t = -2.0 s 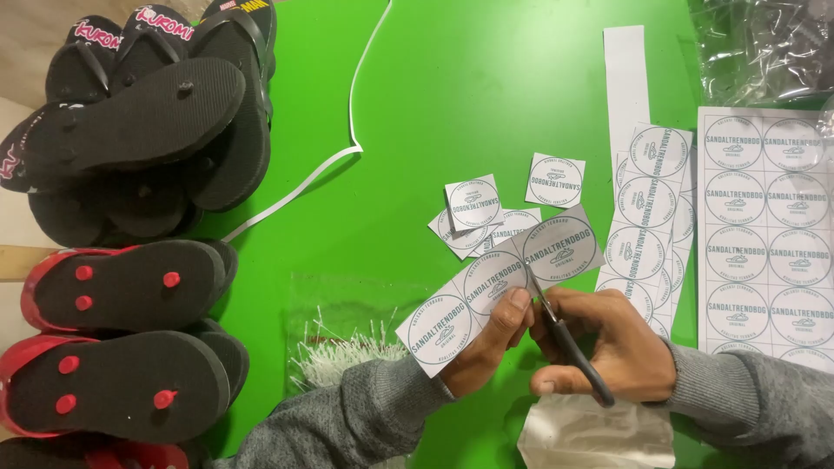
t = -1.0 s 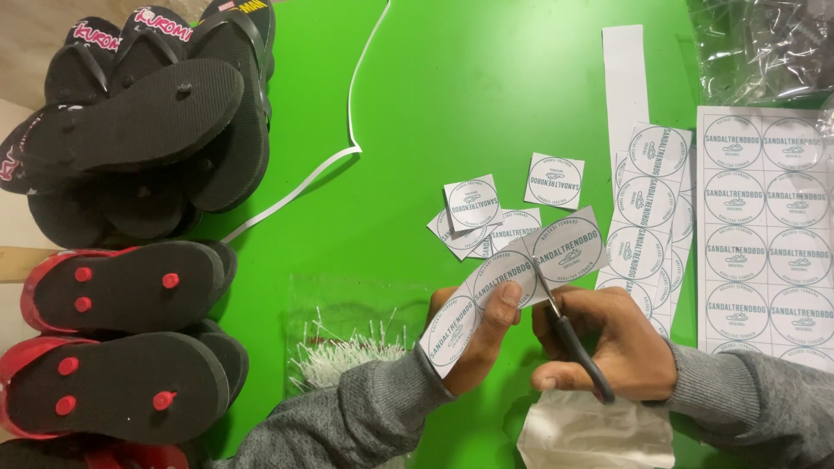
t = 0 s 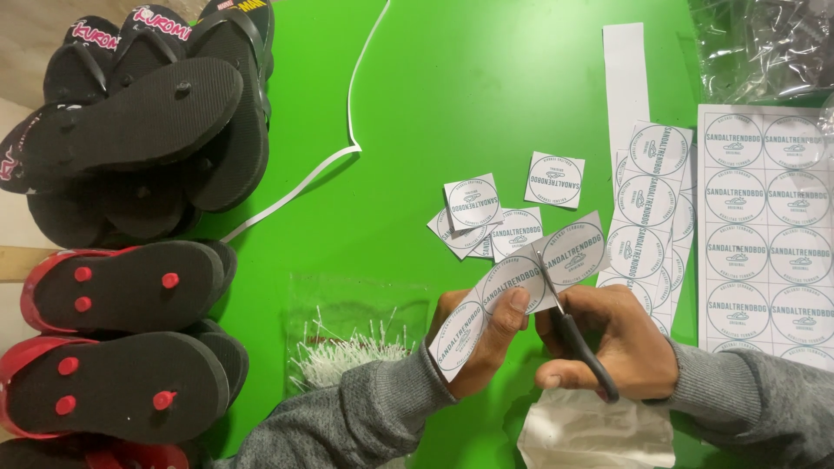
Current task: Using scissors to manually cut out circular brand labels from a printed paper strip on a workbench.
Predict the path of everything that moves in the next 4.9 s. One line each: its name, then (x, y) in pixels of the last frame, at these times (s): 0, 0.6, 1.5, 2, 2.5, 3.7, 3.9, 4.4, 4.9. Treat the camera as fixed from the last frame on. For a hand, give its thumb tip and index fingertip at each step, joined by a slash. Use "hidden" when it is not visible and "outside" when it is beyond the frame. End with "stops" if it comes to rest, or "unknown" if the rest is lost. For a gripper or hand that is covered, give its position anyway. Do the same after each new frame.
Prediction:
black-handled scissors: (569, 328) (568, 326) (570, 327) (572, 325) (573, 324) (575, 322) (574, 320) (594, 286) (580, 299)
shorter printed label strip: (513, 287) (515, 287) (516, 290) (518, 291) (519, 292) (509, 302) (496, 312) (496, 302) (492, 237)
square paper brand label: hidden hidden hidden hidden hidden (577, 247) (571, 163) stops
left hand: (525, 297)/(511, 329) (524, 297)/(512, 329) (528, 301)/(505, 336) (530, 302)/(506, 337) (534, 304)/(507, 340) (535, 307)/(505, 342) (537, 305)/(520, 335) (537, 298)/(558, 281) (478, 260)/(489, 308)
right hand: (541, 382)/(560, 348) (539, 379)/(560, 347) (542, 381)/(562, 347) (543, 383)/(566, 348) (547, 379)/(567, 342) (545, 373)/(572, 343) (543, 368)/(543, 330) (551, 319)/(562, 290) (539, 340)/(551, 314)

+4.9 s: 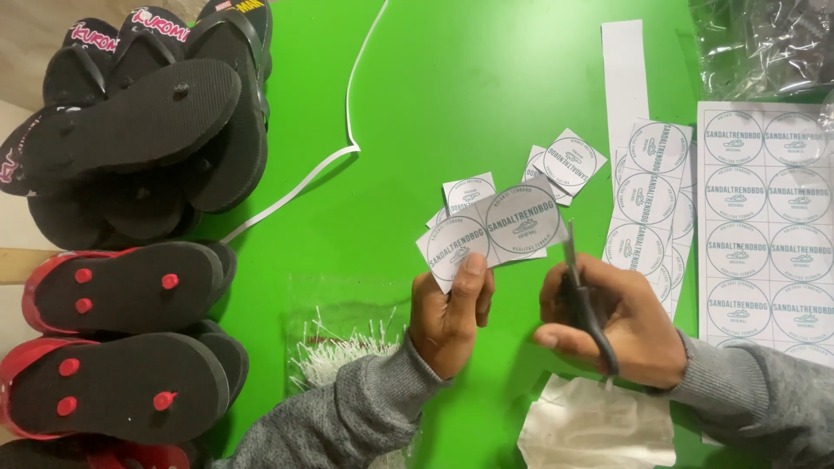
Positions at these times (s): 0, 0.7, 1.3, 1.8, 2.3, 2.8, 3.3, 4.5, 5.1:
black-handled scissors: (579, 297) (554, 327) (555, 327) (555, 327) (555, 326) (555, 326) (556, 328) stops
shorter printed label strip: (490, 236) (519, 253) (520, 255) (520, 255) (520, 255) (514, 250) (528, 264) (531, 267) (535, 271)
left hand: (476, 259)/(488, 307) (510, 287)/(527, 299) (514, 289)/(524, 307) (513, 289)/(528, 306) (511, 287)/(524, 313) (493, 270)/(490, 316) (507, 282)/(514, 294) (512, 286)/(522, 295) (518, 291)/(528, 294)
right hand: (538, 339)/(550, 312) (528, 389)/(548, 350) (532, 390)/(548, 351) (533, 389)/(550, 352) (528, 384)/(557, 350) (528, 385)/(555, 350) (534, 390)/(556, 354) (528, 383)/(562, 351) (537, 386)/(560, 350)

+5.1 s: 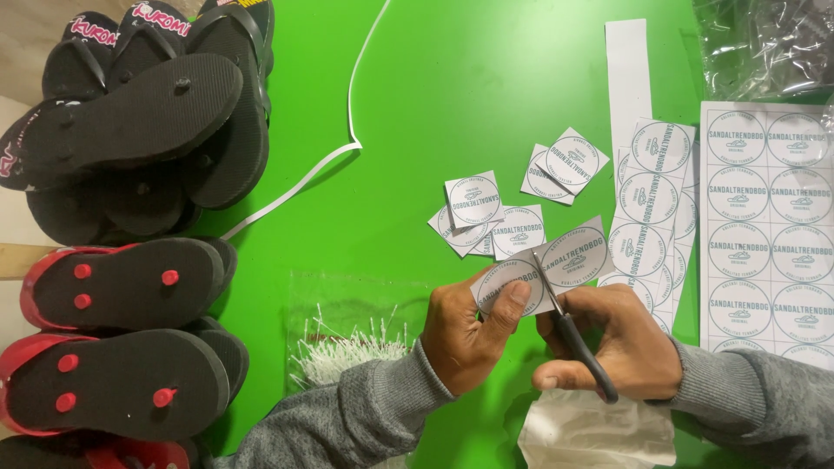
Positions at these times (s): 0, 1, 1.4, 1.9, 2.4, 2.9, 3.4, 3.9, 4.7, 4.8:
black-handled scissors: (566, 327) (562, 328) (564, 329) (565, 328) (566, 328) (566, 326) (569, 327) (567, 326) (591, 280) (599, 262)
shorter printed label strip: (538, 270) (535, 277) (534, 281) (535, 281) (535, 283) (532, 284) (532, 287) (520, 300) (529, 284) (536, 263)
square paper brand label: hidden hidden hidden hidden hidden hidden (572, 254) (550, 164) stops
left hand: (521, 290)/(531, 293) (513, 280)/(501, 307) (520, 286)/(516, 303) (518, 285)/(515, 302) (523, 290)/(516, 309) (522, 290)/(516, 306) (526, 292)/(515, 312) (524, 291)/(518, 310) (514, 278)/(499, 270) (507, 270)/(483, 262)
right hand: (539, 385)/(562, 349) (530, 386)/(562, 354) (535, 387)/(562, 353) (532, 383)/(563, 351) (535, 385)/(574, 356) (534, 381)/(571, 351) (536, 383)/(575, 353) (532, 376)/(564, 343) (549, 308)/(561, 287) (559, 294)/(563, 269)

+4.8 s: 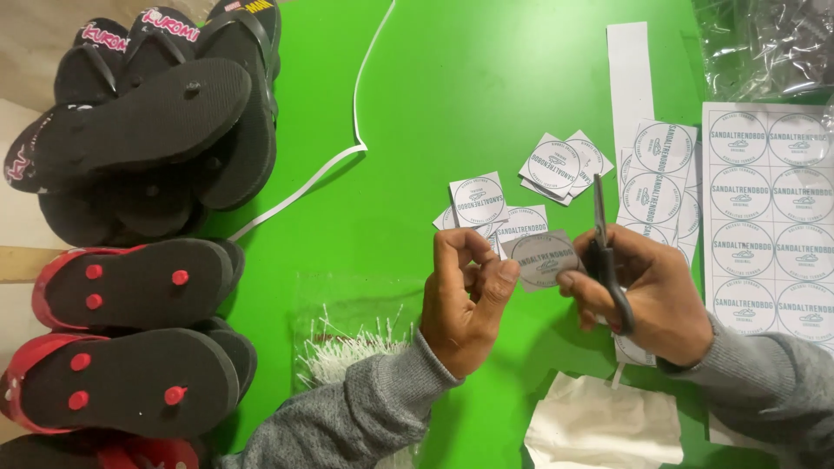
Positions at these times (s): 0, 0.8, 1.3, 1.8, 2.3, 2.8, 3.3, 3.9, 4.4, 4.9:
black-handled scissors: (603, 258) (680, 124) (691, 107) (540, 282) (627, 236) (618, 235) (599, 279) (549, 321) stops
shorter printed label strip: (541, 259) (485, 210) stops
longer printed label strip: (648, 221) (642, 222) (644, 221) (543, 317) (441, 250) (442, 255) (434, 271) (459, 286) (463, 295) (464, 294)
left hand: (512, 266)/(488, 259) (534, 287)/(520, 295) (533, 290)/(519, 280) (560, 332)/(527, 302) (503, 267)/(498, 309) (503, 266)/(506, 273) (486, 251)/(492, 274) (514, 278)/(520, 255) (518, 285)/(518, 291) (518, 279)/(521, 290)
right hand: (564, 290)/(568, 266) (681, 157)/(688, 133) (699, 139)/(685, 111) (522, 274)/(518, 255) (569, 279)/(586, 239) (562, 269)/(589, 243) (563, 320)/(569, 294) (526, 381)/(537, 341) (535, 387)/(537, 340) (534, 386)/(540, 342)

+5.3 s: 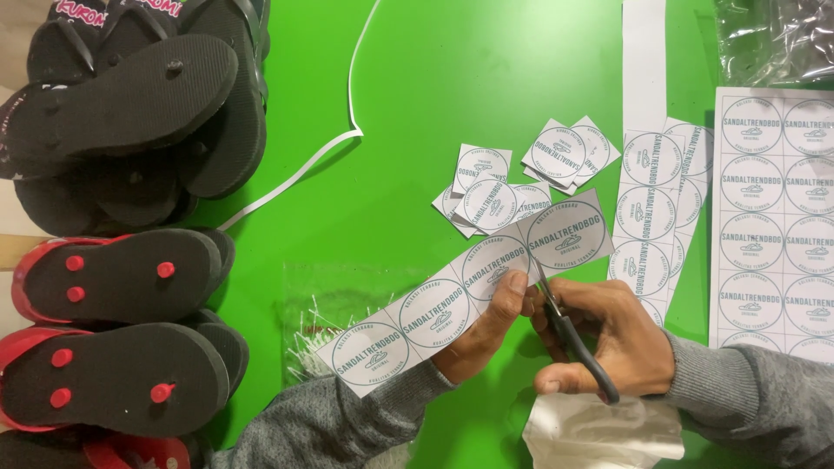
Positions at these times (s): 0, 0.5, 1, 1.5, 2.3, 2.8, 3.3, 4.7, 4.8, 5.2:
black-handled scissors: (560, 322) (559, 320) (560, 317) (560, 316) (560, 314) (565, 311) (569, 312) stops
longer printed label strip: (467, 293) (466, 292) (465, 289) (465, 289) (468, 286) (473, 277) (487, 286) (489, 289) stops
left hand: (527, 283)/(524, 289) (519, 273)/(525, 309) (519, 273)/(518, 315) (518, 273)/(520, 306) (525, 277)/(518, 318) (508, 265)/(508, 311) (524, 281)/(512, 310) (528, 286)/(518, 313) (530, 285)/(511, 317) (533, 289)/(504, 323)
right hand: (537, 388)/(550, 346) (537, 385)/(553, 344) (534, 381)/(556, 344) (530, 380)/(555, 342) (531, 376)/(559, 341) (530, 367)/(565, 336) (538, 371)/(565, 338) (535, 365)/(566, 335) (536, 364)/(567, 335) (544, 368)/(573, 335)

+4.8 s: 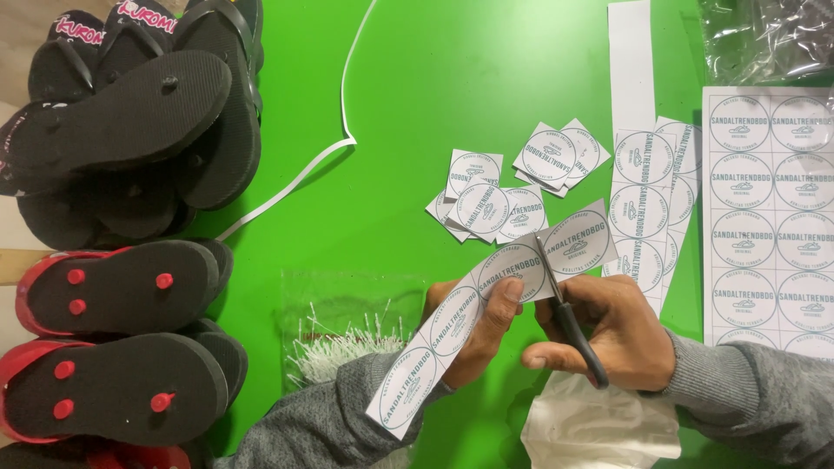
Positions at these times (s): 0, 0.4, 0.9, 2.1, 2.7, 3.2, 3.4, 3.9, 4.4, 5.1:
black-handled scissors: (563, 311) (565, 312) (566, 310) (565, 308) (561, 304) (578, 289) (594, 277) (558, 312) (549, 324) (547, 325)
longer printed label strip: (481, 292) (484, 294) (485, 294) (481, 307) (459, 322) (463, 315) (466, 304) (446, 255) (480, 272) (482, 274)
square paper brand label: hidden hidden hidden (581, 236) (560, 181) stops
left hand: (519, 287)/(503, 320) (522, 291)/(496, 326) (522, 288)/(505, 320) (523, 292)/(508, 323) (519, 289)/(512, 316) (527, 287)/(509, 316) (536, 297)/(523, 305) (507, 288)/(507, 273) (508, 277)/(514, 282) (510, 278)/(520, 267)
right hand: (528, 366)/(560, 337) (535, 370)/(565, 336) (528, 364)/(563, 337) (527, 361)/(564, 334) (529, 356)/(549, 324) (538, 323)/(545, 301) (553, 301)/(558, 291) (526, 367)/(545, 331) (521, 384)/(543, 348) (523, 388)/(541, 350)

